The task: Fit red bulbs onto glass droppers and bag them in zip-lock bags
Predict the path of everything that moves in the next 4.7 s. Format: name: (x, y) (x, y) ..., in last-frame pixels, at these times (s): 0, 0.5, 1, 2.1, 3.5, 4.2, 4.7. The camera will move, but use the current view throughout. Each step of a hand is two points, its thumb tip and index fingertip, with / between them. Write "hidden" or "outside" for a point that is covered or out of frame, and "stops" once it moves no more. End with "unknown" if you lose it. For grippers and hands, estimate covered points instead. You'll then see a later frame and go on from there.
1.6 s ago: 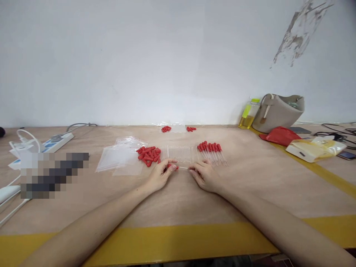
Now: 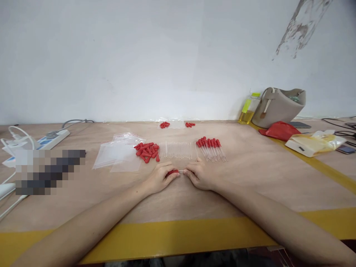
red rubber bulb: (174, 171) (198, 144) (194, 140) (194, 142) (194, 142) (194, 142) hidden
glass dropper tube: (182, 171) (203, 151) (197, 149) hidden (198, 152) (198, 152) hidden
red rubber bulb: hidden hidden (157, 160) (165, 166) (173, 173) (173, 170) (195, 143)
glass dropper tube: hidden hidden hidden (191, 149) (182, 170) (181, 170) (199, 150)
left hand: (179, 173)/(179, 175) (163, 161)/(164, 158) (160, 162)/(160, 160) (162, 169)/(168, 162) (176, 174)/(177, 177) (177, 172)/(178, 176) (165, 164)/(171, 162)
right hand: (185, 171)/(187, 176) (204, 151)/(204, 155) (196, 146)/(196, 151) (192, 147)/(194, 148) (190, 168)/(184, 170) (186, 171)/(187, 175) (200, 143)/(200, 144)

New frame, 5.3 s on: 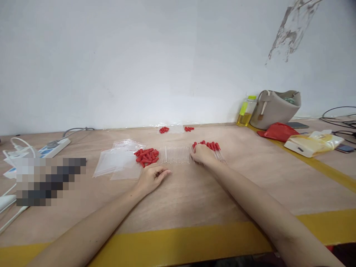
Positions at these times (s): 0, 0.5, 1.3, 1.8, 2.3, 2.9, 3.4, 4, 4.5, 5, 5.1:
red rubber bulb: hidden (140, 160) (147, 163) (176, 171) (176, 179) (175, 180) (181, 164) (195, 147) (194, 149) hidden hidden
glass dropper tube: (191, 152) (193, 147) (191, 161) (185, 169) (185, 178) (184, 180) (189, 170) (200, 152) hidden hidden hidden
left hand: (169, 172)/(169, 174) (144, 163)/(146, 161) (151, 161)/(152, 162) (176, 174)/(179, 175) (179, 180)/(181, 183) (180, 183)/(180, 186) (174, 178)/(176, 163) (174, 177)/(178, 171) (174, 178)/(178, 171) (160, 163)/(160, 163) (148, 155)/(147, 155)
right hand: (193, 153)/(195, 154) (195, 149)/(197, 151) (196, 165)/(192, 163) (193, 172)/(191, 173) (191, 178)/(191, 181) (189, 179)/(191, 184) (194, 170)/(196, 177) (199, 151)/(203, 156) (191, 153)/(193, 155) (188, 152)/(189, 153) (190, 151)/(191, 155)

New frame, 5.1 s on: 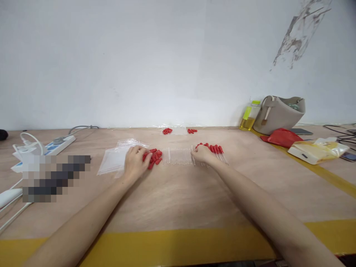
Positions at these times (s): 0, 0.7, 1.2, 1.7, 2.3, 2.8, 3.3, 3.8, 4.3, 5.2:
red rubber bulb: (146, 156) (165, 156) (169, 176) (176, 170) (177, 174) (176, 178) (178, 175) (199, 149) (195, 149) hidden
glass dropper tube: (193, 152) (203, 155) (197, 161) (186, 168) (185, 174) (186, 177) (185, 176) (203, 156) hidden hidden
left hand: (152, 155)/(151, 155) (155, 157)/(154, 159) (167, 171)/(176, 171) (179, 174)/(179, 174) (179, 175)/(181, 178) (181, 180)/(182, 182) (181, 177)/(184, 177) (177, 175)/(180, 172) (177, 176)/(179, 173) (156, 155)/(153, 154)
right hand: (194, 153)/(195, 157) (206, 158)/(206, 161) (202, 164)/(200, 164) (193, 173)/(190, 173) (192, 176)/(190, 178) (190, 176)/(191, 180) (189, 177)/(189, 182) (206, 154)/(207, 159) (194, 150)/(199, 156) (193, 153)/(196, 156)

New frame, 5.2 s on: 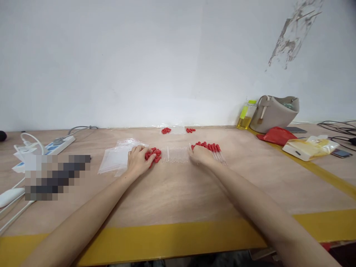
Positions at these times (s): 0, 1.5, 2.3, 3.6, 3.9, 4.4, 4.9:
red rubber bulb: (148, 156) (175, 168) (175, 175) (193, 147) (193, 147) hidden hidden
glass dropper tube: (190, 149) (185, 168) (184, 174) (197, 154) hidden hidden hidden
glass dropper tube: hidden hidden hidden hidden hidden (188, 154) (200, 147)
left hand: (154, 154)/(152, 153) (176, 169)/(178, 169) (180, 176)/(181, 178) (175, 173)/(176, 175) (175, 173)/(176, 174) (161, 151)/(166, 151) (167, 147)/(168, 148)
right hand: (191, 152)/(193, 154) (192, 170)/(191, 171) (190, 173)/(190, 177) (195, 149)/(198, 152) (193, 151)/(195, 153) (191, 153)/(192, 152) (199, 149)/(200, 152)

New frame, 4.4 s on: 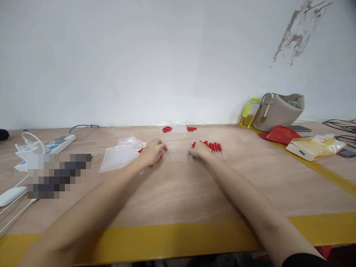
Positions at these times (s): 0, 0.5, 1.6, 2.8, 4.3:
red rubber bulb: (165, 149) (167, 144) (175, 165) (175, 172) (191, 145)
glass dropper tube: (189, 153) (201, 146) (185, 165) (184, 172) (191, 152)
left hand: (162, 150)/(167, 151) (168, 146)/(169, 147) (175, 167)/(175, 164) (180, 172)/(180, 175) (161, 161)/(157, 161)
right hand: (192, 152)/(194, 151) (201, 148)/(202, 151) (192, 169)/(188, 168) (188, 171)/(185, 173) (191, 151)/(192, 152)

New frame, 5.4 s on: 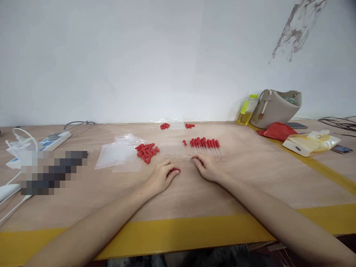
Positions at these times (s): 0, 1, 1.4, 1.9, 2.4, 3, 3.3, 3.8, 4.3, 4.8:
red rubber bulb: (177, 170) (176, 171) (175, 171) (179, 169) (187, 142) stops
glass dropper tube: (188, 156) (185, 170) (184, 170) (188, 170) (191, 149) (190, 150) hidden hidden hidden hidden
red rubber bulb: hidden hidden hidden hidden hidden hidden hidden (148, 158) (167, 168) (174, 167)
glass dropper tube: hidden hidden hidden hidden hidden hidden hidden (183, 151) (193, 148) (185, 167)
left hand: (178, 170)/(180, 171) (179, 172)/(180, 174) (180, 173)/(180, 177) (176, 171)/(178, 163) (173, 169)/(168, 169) (172, 169)/(169, 168) (172, 169)/(171, 169) (151, 160)/(144, 162) (165, 169)/(162, 170) (175, 167)/(177, 168)
right hand: (195, 161)/(191, 161) (191, 168)/(188, 171) (189, 170)/(189, 174) (192, 169)/(193, 172) (191, 145)/(194, 149) (189, 147)/(195, 149) (186, 146)/(191, 148) (185, 151)/(187, 149) (200, 153)/(197, 150) (193, 169)/(192, 171)

